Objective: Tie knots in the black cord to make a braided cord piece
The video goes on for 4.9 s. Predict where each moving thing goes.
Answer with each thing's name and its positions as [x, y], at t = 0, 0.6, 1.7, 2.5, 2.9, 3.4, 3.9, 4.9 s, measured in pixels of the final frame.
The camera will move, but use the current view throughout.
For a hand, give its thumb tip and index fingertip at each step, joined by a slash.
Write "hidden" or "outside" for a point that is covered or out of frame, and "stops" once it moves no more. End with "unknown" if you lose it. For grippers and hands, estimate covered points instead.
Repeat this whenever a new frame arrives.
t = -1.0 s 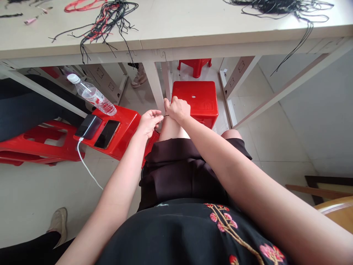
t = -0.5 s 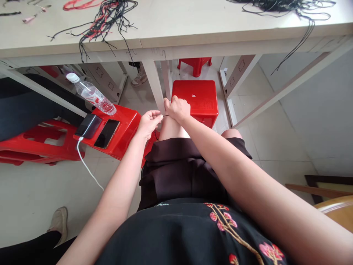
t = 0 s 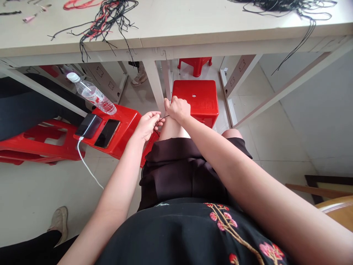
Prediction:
black cord: [164, 117] [165, 119] [167, 117] [176, 114] [172, 94] [197, 42] [194, 36] [184, 8]
left hand: [161, 117]/[161, 115] [160, 119]/[161, 118] [170, 120]/[165, 112] [165, 112]/[159, 105] [157, 83]/[147, 75] [197, 48]/[183, 31] [179, 43]/[168, 45] [163, 12]/outside
right hand: [165, 98]/[172, 104] [166, 99]/[172, 105] [165, 99]/[171, 105] [183, 97]/[178, 104] [199, 123]/[197, 126] [199, 49]/[198, 35] [222, 28]/[218, 40] [207, 4]/[203, 11]

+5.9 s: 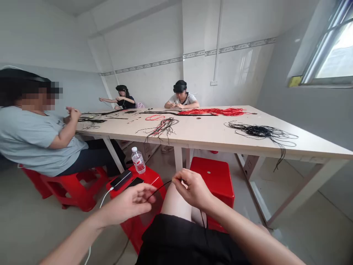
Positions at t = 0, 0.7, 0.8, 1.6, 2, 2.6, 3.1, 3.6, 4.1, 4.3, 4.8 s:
black cord: [164, 185] [179, 181] [180, 182] [182, 188] [184, 189] [178, 188] [175, 197] [184, 198] [186, 202] [186, 206] [175, 214]
left hand: [162, 194]/[162, 182] [179, 184]/[178, 179] [179, 185]/[178, 179] [182, 189]/[175, 184] [185, 188]/[178, 186] [178, 189]/[173, 190] [173, 196]/[167, 196] [173, 202]/[169, 200] [178, 206]/[173, 205] [177, 211]/[170, 211] [173, 212]/[167, 213]
right hand: [176, 179]/[176, 185] [181, 183]/[180, 188] [182, 183]/[182, 189] [184, 184]/[185, 189] [186, 184]/[186, 187] [178, 187]/[178, 192] [178, 195]/[177, 199] [212, 188]/[209, 190] [176, 243]/[175, 245] [176, 251]/[174, 250] [170, 235]/[174, 208]

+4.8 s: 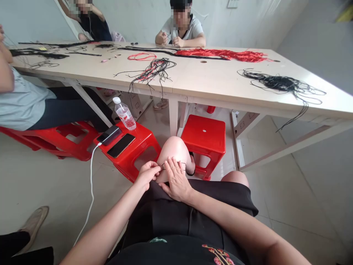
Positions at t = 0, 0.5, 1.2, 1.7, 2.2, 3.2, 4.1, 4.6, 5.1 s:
black cord: [165, 169] [169, 167] [178, 166] [177, 158] [175, 152] [177, 146] stops
left hand: [163, 167]/[157, 167] [167, 168]/[163, 167] [175, 168]/[171, 166] [175, 160]/[170, 156] [175, 153]/[170, 150] [175, 146]/[171, 145] stops
right hand: [160, 185]/[164, 164] [165, 181]/[172, 161] [176, 169]/[184, 156] [176, 160]/[183, 147] [177, 145]/[182, 135] [181, 132]/[185, 134] [177, 130]/[184, 136] stops

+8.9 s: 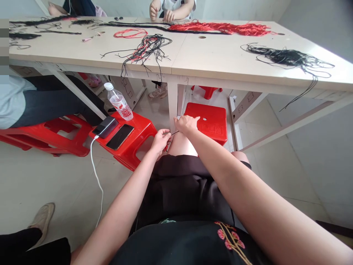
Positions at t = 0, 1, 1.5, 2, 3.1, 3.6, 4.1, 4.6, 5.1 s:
black cord: [174, 133] [174, 134] [170, 138] [170, 139] [176, 128] [181, 115] [208, 78] [216, 45] [214, 48]
left hand: [171, 134]/[169, 132] [171, 135]/[169, 133] [164, 146]/[162, 141] [159, 146]/[159, 143] [180, 132]/[176, 124] [185, 119]/[177, 111] [201, 80]/[193, 79] [199, 46]/[198, 39] [194, 48]/[195, 38]
right hand: [176, 117]/[181, 124] [176, 118]/[181, 124] [176, 118]/[180, 124] [176, 118]/[181, 124] [175, 117]/[181, 124] [183, 116]/[180, 114] [223, 77]/[221, 82] [239, 49]/[235, 51] [237, 49]/[233, 53]

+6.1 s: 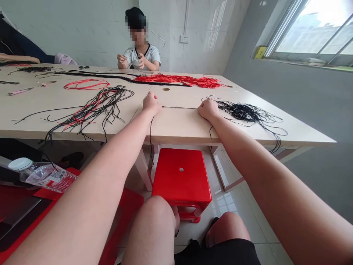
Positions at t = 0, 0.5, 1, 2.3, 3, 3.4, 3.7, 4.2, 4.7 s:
black cord: [180, 107] [146, 195] hidden outside outside outside outside outside outside
left hand: [160, 109]/[157, 100] [127, 190]/[129, 183] unknown
right hand: [203, 109]/[199, 111] [168, 194]/[166, 203] unknown

